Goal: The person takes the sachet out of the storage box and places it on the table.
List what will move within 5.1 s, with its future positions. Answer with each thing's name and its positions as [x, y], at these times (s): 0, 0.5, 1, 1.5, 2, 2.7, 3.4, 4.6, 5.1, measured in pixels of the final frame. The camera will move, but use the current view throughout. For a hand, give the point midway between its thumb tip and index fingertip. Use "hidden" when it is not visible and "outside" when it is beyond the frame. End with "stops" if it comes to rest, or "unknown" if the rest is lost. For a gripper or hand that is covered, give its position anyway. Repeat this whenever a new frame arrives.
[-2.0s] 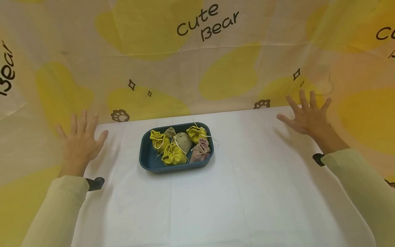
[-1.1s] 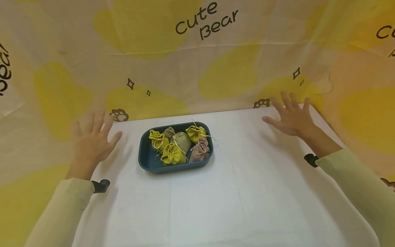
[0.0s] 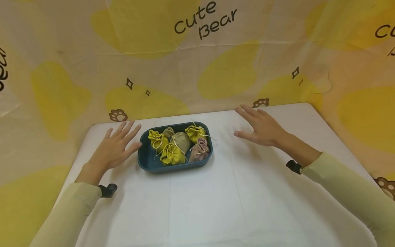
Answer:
pink drawstring sachet: [199, 152] [199, 152] [199, 152] [199, 152] [199, 152] [199, 152] [199, 150] [207, 137] [225, 132]
right hand: [233, 122] [221, 130] [211, 137] [199, 144] [194, 147] [192, 147] [193, 142] [204, 124] [221, 118]

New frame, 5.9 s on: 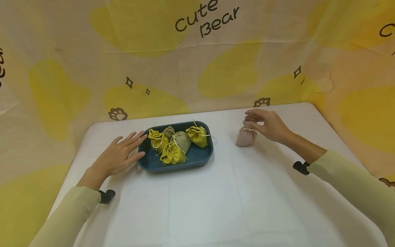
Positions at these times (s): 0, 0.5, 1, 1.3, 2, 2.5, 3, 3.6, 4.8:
yellow drawstring sachet: [198, 136] [198, 136] [198, 136] [198, 136] [198, 136] [198, 136] [197, 136] [198, 136] [215, 118]
right hand: [244, 121] [238, 118] [222, 120] [211, 122] [193, 131] [190, 132] [190, 132] [192, 129] [212, 110]

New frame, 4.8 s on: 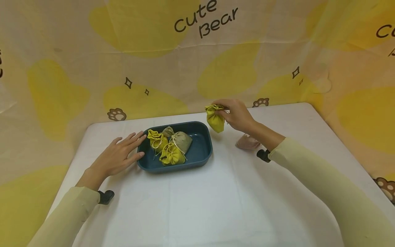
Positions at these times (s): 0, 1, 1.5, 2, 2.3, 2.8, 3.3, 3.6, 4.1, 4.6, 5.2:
yellow drawstring sachet: [215, 119] [227, 128] stops
yellow drawstring sachet: [172, 155] [172, 155] [172, 155] [172, 155] [172, 155] [172, 155] [172, 155] [172, 155] [169, 156] [172, 158] [179, 147]
right hand: [211, 110] [224, 119] [212, 119] [196, 126] [188, 131] [176, 142] [170, 151] [168, 152] [166, 153] [167, 151] [174, 138]

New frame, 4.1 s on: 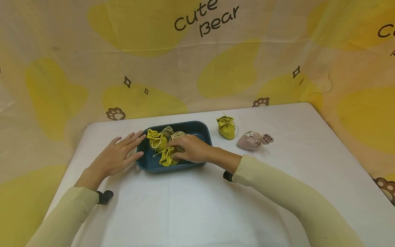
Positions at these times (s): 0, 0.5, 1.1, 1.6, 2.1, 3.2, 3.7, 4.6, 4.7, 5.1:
yellow drawstring sachet: [169, 156] [172, 158] [179, 147] [190, 131] [212, 126] [229, 141] [204, 131] [181, 125] stops
right hand: [166, 153] [167, 151] [174, 138] [187, 121] [210, 114] [226, 129] [219, 133] [189, 122] [185, 123] [171, 124]

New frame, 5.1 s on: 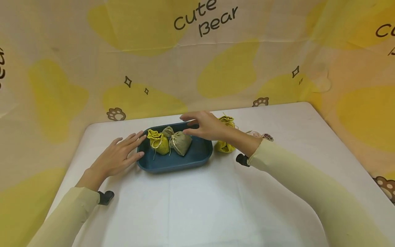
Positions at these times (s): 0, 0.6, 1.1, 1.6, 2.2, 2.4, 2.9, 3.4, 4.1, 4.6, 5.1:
gray-green drawstring sachet: [180, 142] [180, 142] [180, 142] [177, 143] [178, 141] [178, 139] [181, 127] [189, 115] [200, 110] [209, 108] [211, 120]
right hand: [179, 126] [168, 129] [165, 128] [162, 132] [167, 128] [169, 126] [174, 114] [183, 101] [196, 94] [205, 93] [209, 103]

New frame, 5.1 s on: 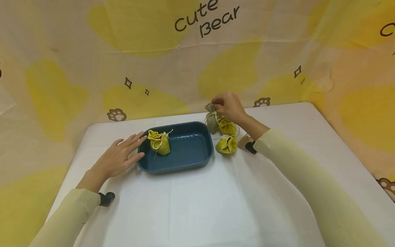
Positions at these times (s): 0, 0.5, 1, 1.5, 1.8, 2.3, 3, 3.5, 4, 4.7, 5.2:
yellow drawstring sachet: [160, 143] [160, 143] [160, 143] [160, 143] [160, 143] [159, 144] [161, 143] [169, 141] [178, 128] [203, 113] [229, 105]
right hand: [210, 104] [202, 108] [178, 119] [162, 130] [153, 136] [153, 138] [156, 133] [162, 129] [173, 114] [202, 96] [231, 89]

